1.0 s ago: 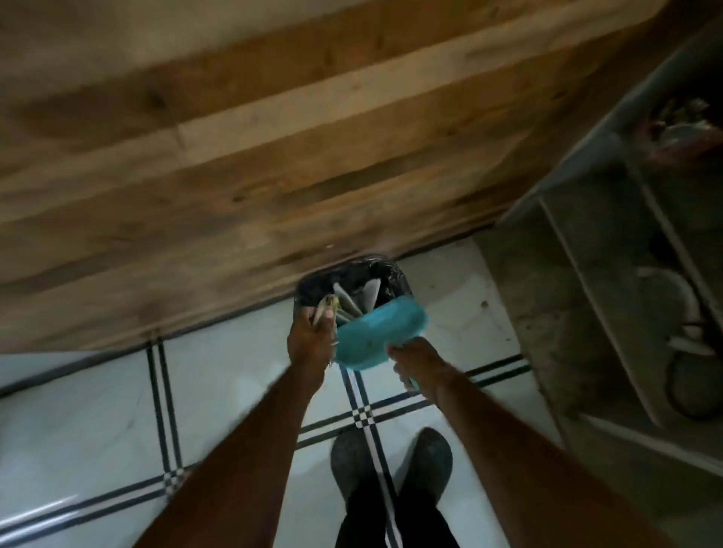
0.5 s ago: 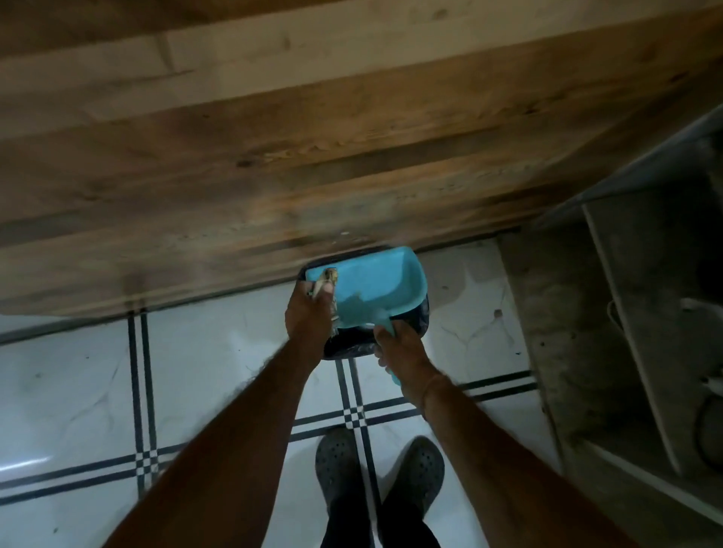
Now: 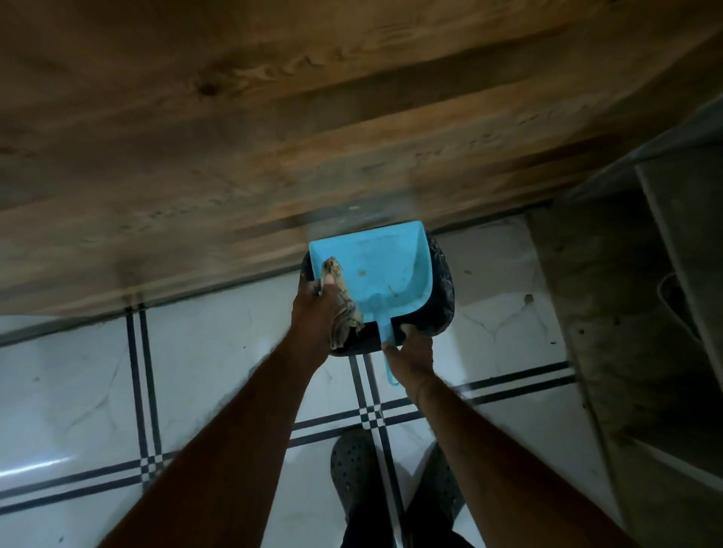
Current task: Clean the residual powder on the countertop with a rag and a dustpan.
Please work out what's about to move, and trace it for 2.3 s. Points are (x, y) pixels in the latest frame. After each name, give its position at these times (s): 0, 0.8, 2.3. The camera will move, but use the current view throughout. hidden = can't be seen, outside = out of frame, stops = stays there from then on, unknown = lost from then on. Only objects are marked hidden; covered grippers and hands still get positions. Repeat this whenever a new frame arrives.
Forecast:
turquoise plastic dustpan: (375, 275) (384, 297) (384, 297)

